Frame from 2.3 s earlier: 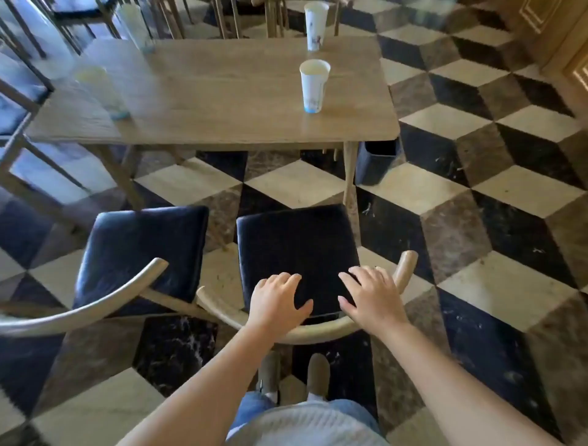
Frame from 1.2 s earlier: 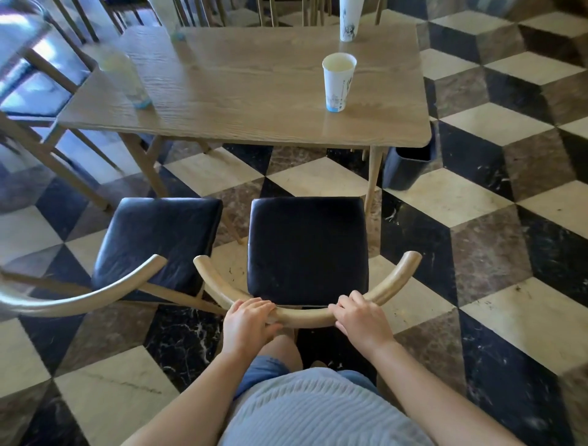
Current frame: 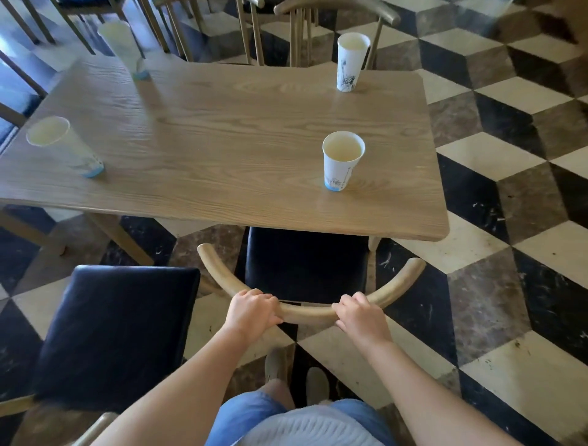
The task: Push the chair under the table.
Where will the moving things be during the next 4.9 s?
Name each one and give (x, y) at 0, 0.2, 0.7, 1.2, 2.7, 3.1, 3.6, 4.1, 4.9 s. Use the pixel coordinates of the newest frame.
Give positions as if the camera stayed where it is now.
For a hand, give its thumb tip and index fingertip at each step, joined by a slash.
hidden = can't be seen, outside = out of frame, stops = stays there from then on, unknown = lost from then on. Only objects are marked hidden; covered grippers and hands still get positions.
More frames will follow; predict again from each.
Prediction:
wooden chair with black seat: (118, 336) (118, 336) (118, 336) (118, 336) (104, 346) (111, 332) (136, 293) (146, 281) (155, 253)
left hand: (281, 318)/(274, 307) (281, 315)/(275, 305) (222, 363)/(215, 373) outside outside outside outside outside (5, 295)/(21, 280)
right hand: (344, 343)/(344, 327) (336, 319)/(337, 312) (248, 350)/(253, 328) outside outside outside (23, 429)/(28, 404) (56, 404)/(61, 380) (72, 327)/(76, 308)

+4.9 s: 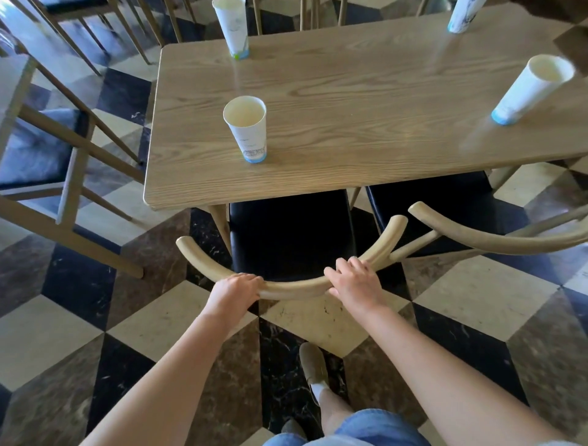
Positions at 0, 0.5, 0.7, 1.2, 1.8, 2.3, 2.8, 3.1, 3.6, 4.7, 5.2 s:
wooden chair with black seat: (292, 239) (293, 231) (288, 233) (291, 85) stops
left hand: (259, 291)/(263, 274) (263, 284)/(266, 267) (263, 278)/(262, 254) (112, 267)/(103, 248) outside (24, 93)/(19, 83) (54, 4)/outside outside outside outside outside
right hand: (339, 306)/(339, 285) (332, 272)/(334, 256) (314, 279)/(321, 259) (150, 266)/(151, 248) (42, 207)/(47, 193) (54, 91)/(60, 82) (81, 14)/(87, 9) outside outside outside outside

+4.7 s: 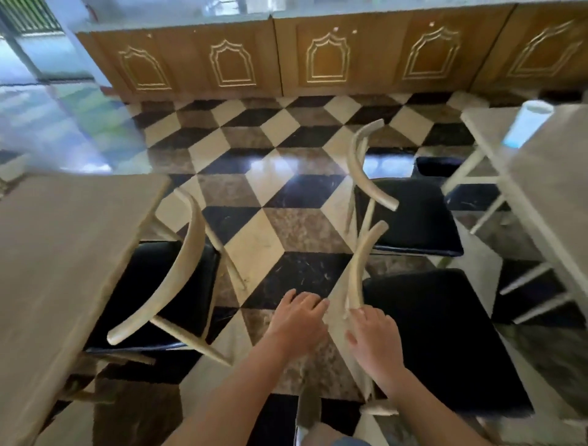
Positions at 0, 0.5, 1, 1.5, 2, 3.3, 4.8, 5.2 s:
wooden chair with black seat: (446, 340) (446, 340) (424, 327) (423, 326) (454, 329) (525, 344) (517, 322) (517, 322)
wooden chair with black seat: (406, 216) (406, 216) (406, 216) (406, 216) (406, 216) (406, 216) (401, 195) (400, 194)
left hand: (325, 318)/(329, 292) (347, 279)/(358, 265) (347, 277)/(368, 277) (338, 273)/(354, 276) (373, 278)/(391, 278) (484, 290)/(505, 291) (357, 143)/(369, 139) (356, 146)/(367, 147)
right hand: (347, 342)/(352, 327) (362, 310)/(373, 301) (332, 324)/(353, 321) (340, 336)/(353, 330) (381, 339)/(398, 333) (513, 359)/(531, 356) (354, 166)/(366, 163) (350, 165)/(360, 166)

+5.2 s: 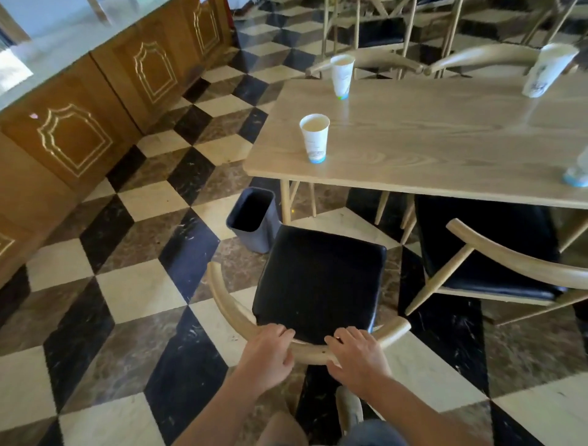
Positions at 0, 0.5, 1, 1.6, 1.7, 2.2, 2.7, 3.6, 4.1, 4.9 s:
wooden chair with black seat: (320, 283) (319, 286) (319, 285) (335, 256) (337, 250) (338, 242) (338, 238) (341, 228) stops
left hand: (294, 348)/(296, 325) (252, 342)/(263, 324) (244, 344)/(256, 327) (282, 283)/(292, 271) (289, 272)/(298, 261) (297, 253)/(306, 238) (300, 237)/(309, 224) (411, 249)/(417, 230) outside outside
right hand: (330, 375)/(332, 354) (314, 385)/(323, 361) (316, 376)/(320, 354) (350, 314)/(355, 294) (354, 304)/(359, 284) (369, 266)/(370, 250) (365, 227)/(368, 220) (432, 257)/(443, 251) outside outside

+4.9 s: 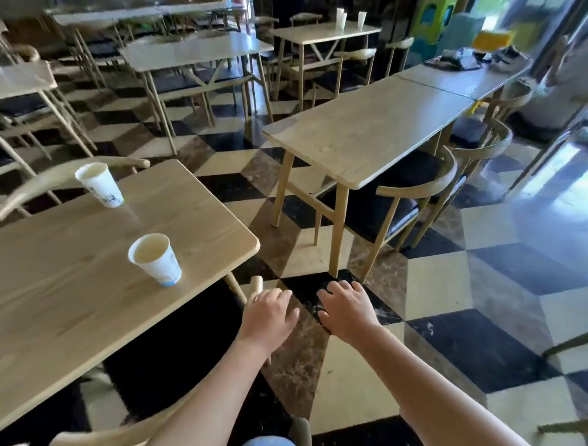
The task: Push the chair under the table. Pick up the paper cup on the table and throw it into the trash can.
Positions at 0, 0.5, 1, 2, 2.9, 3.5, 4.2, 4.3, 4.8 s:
white paper cup: (100, 185) (100, 185) (100, 185) (100, 185) (99, 182) (120, 161) (138, 107) (137, 102) (110, 89)
white paper cup: (156, 259) (156, 259) (156, 259) (156, 259) (155, 261) (124, 184) (131, 116) (130, 108) (95, 90)
left hand: (297, 305)/(287, 297) (300, 241)/(291, 235) (286, 199)/(275, 197) (178, 189)/(167, 195) (181, 238)/(168, 238) (147, 180)/(141, 172) (143, 114)/(142, 110) (136, 101)/(138, 105) (103, 88)/(98, 83)
right hand: (316, 308)/(318, 292) (315, 232)/(313, 223) (291, 187)/(285, 183) (166, 163)/(155, 164) (127, 167)/(114, 168) (145, 148)/(141, 144) (147, 97)/(144, 93) (145, 92)/(142, 89) (117, 80)/(113, 77)

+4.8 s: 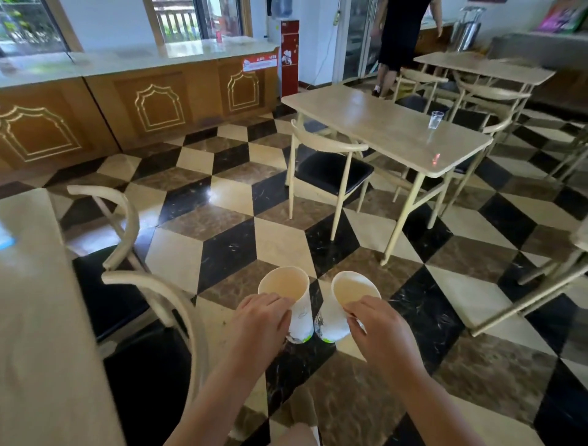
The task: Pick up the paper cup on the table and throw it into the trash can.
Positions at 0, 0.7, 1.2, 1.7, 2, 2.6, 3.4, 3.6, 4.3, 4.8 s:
white paper cup: (345, 305) (300, 189) (223, 141) (157, 127) (109, 118) (21, 122) outside outside outside hidden
white paper cup: (288, 302) (253, 198) (194, 150) (133, 138) (85, 127) (12, 135) outside outside outside hidden
left hand: (285, 322)/(292, 308) (253, 207)/(256, 199) (195, 155)/(197, 149) (137, 143)/(136, 136) (91, 133)/(88, 124) (23, 136)/(18, 129) outside outside outside outside
right hand: (353, 327)/(348, 317) (305, 198)/(302, 194) (233, 147)/(225, 140) (166, 131)/(158, 126) (120, 122)/(112, 117) (33, 123)/(30, 122) outside outside outside outside

